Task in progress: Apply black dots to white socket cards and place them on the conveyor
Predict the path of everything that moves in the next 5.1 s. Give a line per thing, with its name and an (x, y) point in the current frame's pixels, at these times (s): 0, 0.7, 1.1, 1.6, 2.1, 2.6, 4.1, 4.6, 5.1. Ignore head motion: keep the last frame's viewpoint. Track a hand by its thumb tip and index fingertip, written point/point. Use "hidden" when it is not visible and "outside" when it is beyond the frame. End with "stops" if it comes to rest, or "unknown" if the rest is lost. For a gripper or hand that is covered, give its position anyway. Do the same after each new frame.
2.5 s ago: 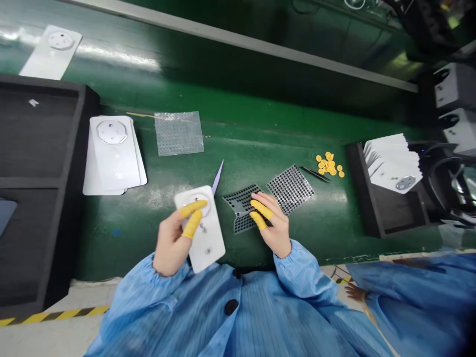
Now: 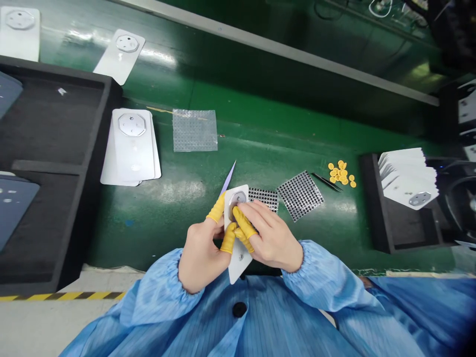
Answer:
white card with octagonal socket: (238, 234) (246, 242) (247, 246) (238, 234) (262, 226) (338, 229) (345, 226) stops
white card with octagonal socket: (119, 58) (119, 58) (119, 58) (119, 58) (119, 58) (119, 58) (168, 37) (162, 52) (148, 48)
clear sheet of black dots: (263, 203) (263, 203) (263, 203) (263, 203) (263, 203) (263, 203) (260, 213) (265, 213) (260, 217)
left hand: (232, 241)/(241, 222) (250, 245)/(246, 209) (247, 240)/(242, 201) (236, 215)/(238, 210) (238, 212)/(238, 197) (232, 221)/(236, 208) (188, 57)/(174, 40) (175, 63)/(164, 55) (169, 52)/(161, 49)
right hand: (244, 233)/(243, 234) (250, 238)/(242, 225) (258, 232)/(242, 217) (249, 221)/(258, 189) (274, 209)/(286, 181) (339, 215)/(352, 206) (255, 215)/(250, 211) (261, 211)/(256, 207) (261, 210)/(255, 207)

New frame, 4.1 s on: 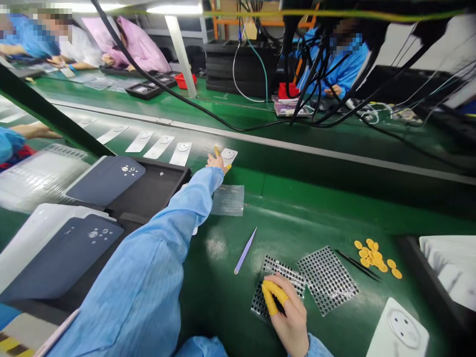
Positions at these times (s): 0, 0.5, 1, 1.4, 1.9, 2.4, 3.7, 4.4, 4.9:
white card with octagonal socket: (226, 160) (221, 161) (215, 161) (244, 210) (269, 275) (265, 269) (264, 274) (256, 261) (243, 275)
clear sheet of black dots: (277, 289) (282, 290) (277, 294) (280, 292) (280, 292) (280, 292) (280, 292) (280, 292) (282, 280)
left hand: (233, 159)/(227, 151) (225, 160)/(220, 156) (223, 156)/(219, 154) (246, 215)/(239, 198) (274, 305)/(272, 276) (266, 308)/(271, 280) (268, 282)/(265, 279) (249, 266)/(247, 260) (242, 269)/(243, 253)
right hand: (272, 291)/(267, 285) (278, 287)/(273, 280) (278, 286)/(272, 280) (290, 272)/(288, 265) (287, 286)/(276, 268) (277, 294)/(269, 271) (275, 289)/(285, 264) (272, 288)/(280, 261) (284, 300)/(278, 283)

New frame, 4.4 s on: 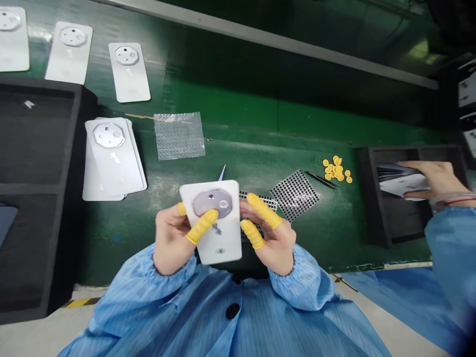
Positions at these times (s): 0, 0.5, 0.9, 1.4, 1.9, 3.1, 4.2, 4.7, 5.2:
white card with octagonal socket: (213, 222) (202, 235) (227, 241) (225, 237) (196, 229) (219, 239) (236, 230) (343, 226) (347, 232)
white card with octagonal socket: (129, 71) (129, 71) (129, 71) (129, 71) (129, 71) (129, 71) (129, 71) (195, 83) (204, 118)
clear sheet of black dots: (260, 207) (256, 212) (253, 219) (251, 217) (246, 219) (256, 208) (256, 208) (256, 208) (248, 216)
left hand: (216, 213)/(213, 208) (211, 215)/(210, 198) (240, 223)/(244, 215) (232, 224)/(240, 216) (202, 219)/(183, 182) (221, 233)/(224, 238) (239, 217)/(241, 208) (205, 88)/(182, 73) unknown
right hand: (246, 226)/(252, 200) (258, 225)/(252, 216) (252, 230)/(246, 219) (246, 221)/(238, 213) (248, 213)/(244, 212) (227, 244)/(220, 217) (244, 216)/(257, 187) (351, 212)/(365, 201) (245, 224)/(237, 216)

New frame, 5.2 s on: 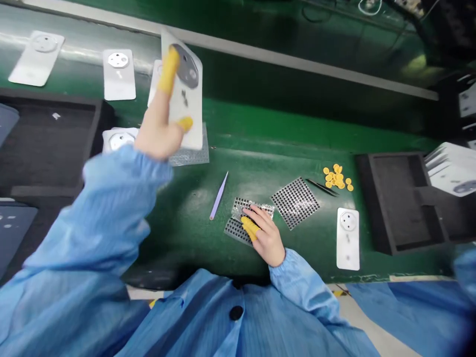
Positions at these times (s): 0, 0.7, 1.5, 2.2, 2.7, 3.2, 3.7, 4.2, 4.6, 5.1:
white card with octagonal socket: (211, 137) (230, 220) (225, 227) (230, 229) (232, 229) (231, 230) (220, 235) (184, 229) (224, 253) (225, 251)
clear sheet of black dots: (248, 221) (252, 219) hidden hidden hidden hidden (260, 215) (248, 223) (254, 224) (252, 225)
right hand: (246, 229)/(239, 221) (247, 231)/(239, 223) (242, 221)/(234, 215) (242, 234)/(233, 217) (246, 237)/(238, 219) (244, 228)/(254, 202) (234, 236)/(239, 212) (254, 227)/(250, 217) (263, 236)/(255, 225) (243, 227)/(236, 219)

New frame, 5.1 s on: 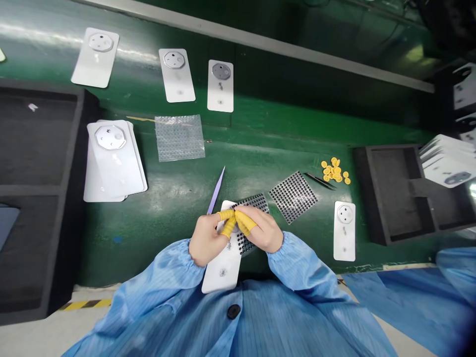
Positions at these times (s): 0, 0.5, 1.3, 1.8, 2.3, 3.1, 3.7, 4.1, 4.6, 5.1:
white card with octagonal socket: (224, 248) (225, 245) (228, 239) (229, 239) (230, 244) (228, 238) (229, 241) (231, 244) (223, 243) (223, 244)
clear sheet of black dots: (251, 220) (250, 219) (253, 209) (256, 202) stops
right hand: (242, 223)/(234, 214) (247, 211)/(241, 204) (232, 237)/(222, 218) (232, 242)/(224, 222) (236, 241)/(229, 220) (238, 234)/(228, 214) (243, 245)/(229, 219) (246, 248)/(232, 221) (254, 233)/(232, 214) (247, 244)/(229, 221)

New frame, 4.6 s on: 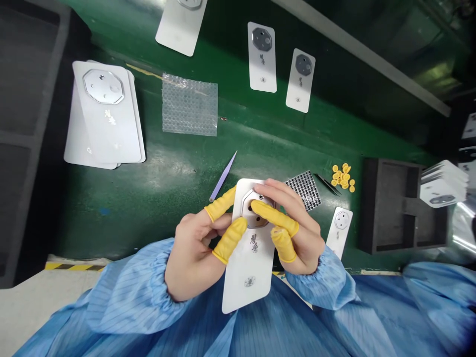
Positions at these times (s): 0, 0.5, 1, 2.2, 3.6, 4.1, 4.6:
white card with octagonal socket: (251, 245) (251, 244) (248, 229) (235, 225) (189, 206) stops
white card with octagonal socket: (300, 80) (300, 80) (300, 80) (300, 80) (298, 74) (302, 79) (294, 55)
white card with octagonal socket: (262, 57) (262, 57) (262, 57) (262, 57) (296, 71) (299, 79) (293, 55)
left hand: (246, 233)/(251, 201) (244, 234)/(251, 201) (250, 220)/(253, 198) (246, 209)/(245, 200) (268, 84)/(265, 69) unknown
right hand: (276, 234)/(254, 209) (264, 243)/(248, 215) (265, 229)/(259, 202) (258, 207)/(266, 192) (290, 87)/(297, 81) (297, 78)/(302, 77) (297, 71)/(299, 69)

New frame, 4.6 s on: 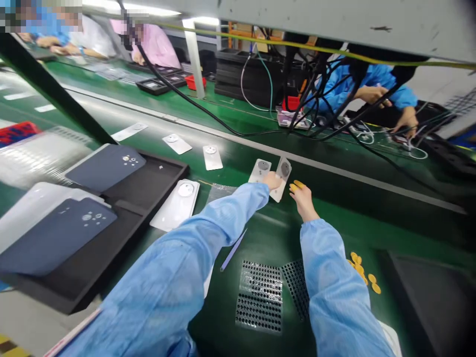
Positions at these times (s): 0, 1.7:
white card with octagonal socket: (280, 178) (160, 205)
white card with octagonal socket: (280, 178) (165, 203)
left hand: (287, 176)/(283, 174) (170, 227)/(160, 210)

